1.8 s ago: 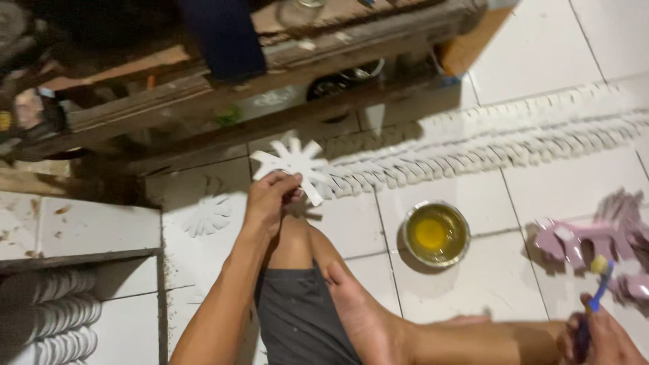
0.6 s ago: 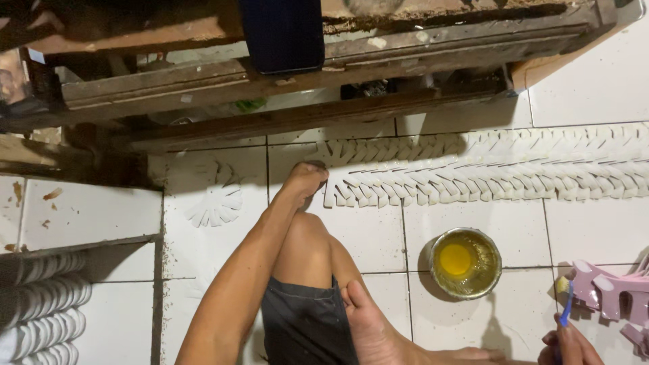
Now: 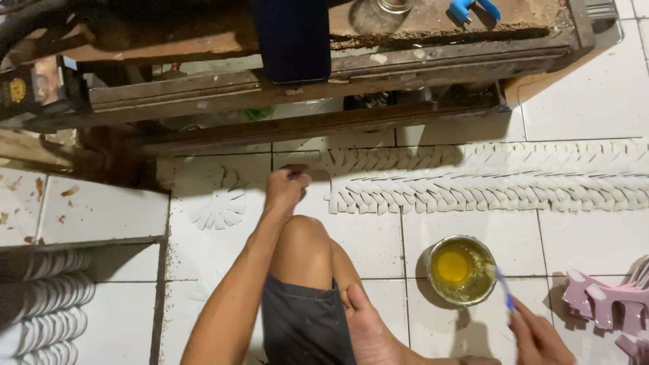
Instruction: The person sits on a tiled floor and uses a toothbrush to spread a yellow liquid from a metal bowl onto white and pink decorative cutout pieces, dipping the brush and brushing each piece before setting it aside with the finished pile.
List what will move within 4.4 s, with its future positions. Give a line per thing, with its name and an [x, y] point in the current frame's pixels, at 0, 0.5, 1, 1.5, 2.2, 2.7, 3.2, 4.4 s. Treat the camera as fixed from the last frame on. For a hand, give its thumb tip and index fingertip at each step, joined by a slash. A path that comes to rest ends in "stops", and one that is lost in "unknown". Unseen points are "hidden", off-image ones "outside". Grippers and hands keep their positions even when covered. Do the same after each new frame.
blue toothbrush: [505, 291] [479, 306] [499, 337] outside outside [538, 344] outside outside
white fan-shaped cutout: hidden [224, 299] [218, 298] [251, 309] outside outside outside outside
left hand: [307, 180]/[308, 176] [188, 239]/[192, 233] [225, 302]/[205, 297] [248, 292]/[250, 280] outside/[429, 356] outside/[445, 364] outside outside
right hand: [516, 317]/[516, 301] [441, 298]/[430, 282] [337, 302]/[296, 309] [445, 362]/[425, 316] outside outside/[553, 353] outside outside

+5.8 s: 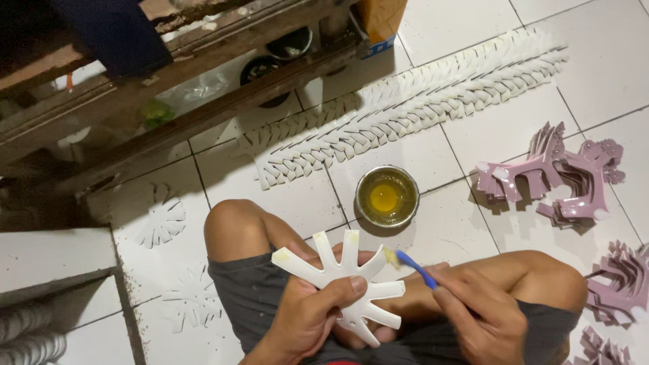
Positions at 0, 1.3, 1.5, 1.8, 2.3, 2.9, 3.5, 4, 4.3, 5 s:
blue toothbrush: [419, 270] [450, 253] [421, 259] [421, 238] [417, 261] [412, 250] [476, 217] [472, 212] [467, 216] [420, 206]
white fan-shaped cutout: [343, 282] [328, 247] [338, 248] [338, 249] [317, 233] [322, 230] [224, 167] [250, 167] stops
left hand: [356, 281]/[370, 255] [329, 242]/[332, 215] [335, 236]/[338, 208] [336, 240]/[339, 215] [351, 240]/[351, 218] [352, 237]/[353, 214] [216, 160]/[218, 163] [245, 161]/[251, 162] [247, 164]/[252, 165] [207, 174]/[207, 173]
right hand: [442, 285]/[439, 264] [457, 273]/[457, 251] [438, 283]/[438, 263] [440, 273]/[435, 254] [428, 277]/[423, 254] [426, 268]/[424, 248] [482, 233]/[476, 229] [473, 219]/[466, 215] [472, 226]/[468, 226] unknown

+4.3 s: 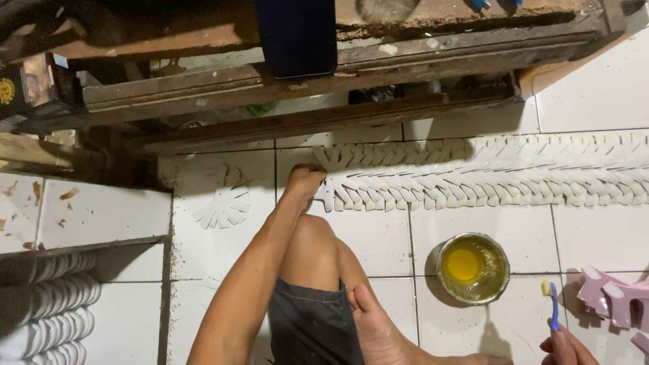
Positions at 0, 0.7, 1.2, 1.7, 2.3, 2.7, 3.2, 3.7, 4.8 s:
blue toothbrush: [555, 312] [502, 282] [467, 262] outside outside outside outside outside outside
white fan-shaped cutout: [221, 199] [221, 199] [219, 195] [379, 287] outside outside outside outside outside
left hand: [326, 172]/[329, 173] [286, 171]/[284, 168] [226, 198]/[214, 194] [378, 279]/[381, 269] outside outside outside outside outside

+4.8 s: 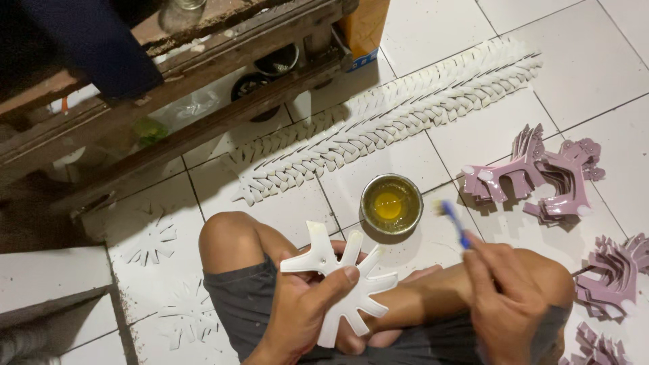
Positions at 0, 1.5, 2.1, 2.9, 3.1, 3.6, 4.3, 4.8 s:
blue toothbrush: [458, 229] [419, 253] [426, 226] [401, 248] [397, 223] [402, 247] [385, 240] [411, 228]
white fan-shaped cutout: [345, 282] [328, 265] [324, 260] [309, 246] [309, 244] [307, 236] [303, 235] [310, 234]
left hand: [352, 272]/[356, 255] [346, 257]/[341, 233] [341, 248]/[333, 223] [331, 240]/[345, 231] [325, 241]/[337, 228] [331, 230]/[331, 206] [328, 228]/[339, 214] [340, 238]/[354, 233]
right hand: [472, 255]/[476, 233] [428, 275]/[425, 252] [427, 252]/[421, 234] [408, 263]/[406, 241] [412, 250]/[410, 228] [410, 271]/[409, 250] [400, 262]/[401, 241] [409, 258]/[407, 247]

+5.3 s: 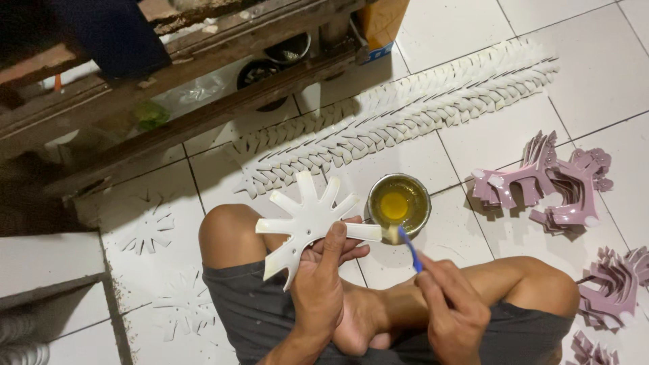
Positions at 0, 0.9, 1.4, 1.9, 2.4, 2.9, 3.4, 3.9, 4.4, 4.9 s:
blue toothbrush: [412, 251] [474, 224] [476, 213] [478, 202] [466, 208] [460, 209] [437, 194] [445, 198] [439, 195] hidden
white fan-shaped cutout: [310, 223] [133, 185] [221, 185] [238, 175] [241, 177] [242, 175] [238, 168] stops
black cigarette pack: hidden hidden outside outside outside outside outside outside outside [38, 217]
left hand: [338, 227]/[355, 220] [155, 186]/[156, 191] [209, 176]/[215, 177] [238, 172]/[242, 176] [242, 175]/[245, 180] [245, 173]/[245, 176] [192, 177]/[189, 177] outside outside [101, 213]/[21, 195]
right hand: [418, 271]/[416, 250] [480, 240]/[474, 233] unknown

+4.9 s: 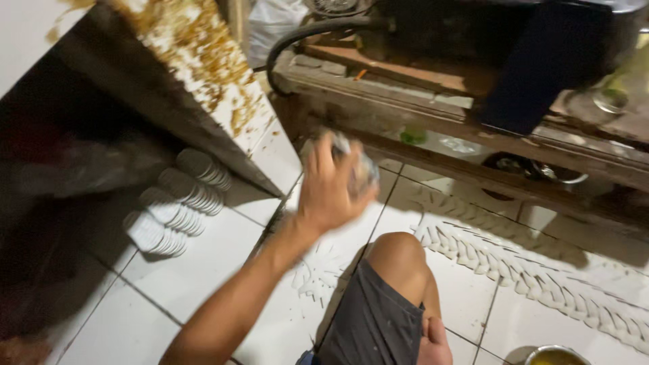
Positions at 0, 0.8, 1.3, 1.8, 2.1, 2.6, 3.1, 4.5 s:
white fan-shaped cutout: [318, 272] [318, 272] [318, 272] [318, 272] [318, 272] [322, 262] [376, 255] outside
black cigarette pack: [351, 165] [200, 162] [197, 163] [197, 163] [197, 163] [197, 163] hidden hidden
left hand: [371, 189]/[354, 144] [219, 162]/[208, 154] [328, 244]/[327, 237] [318, 276]/[289, 250] [323, 267]/[308, 236] [327, 274]/[309, 252] [344, 244]/[346, 234] outside
right hand: [433, 308]/[400, 298] [438, 329]/[412, 315] [433, 325]/[404, 310] [437, 320]/[394, 308] [434, 325]/[387, 308] outside outside outside

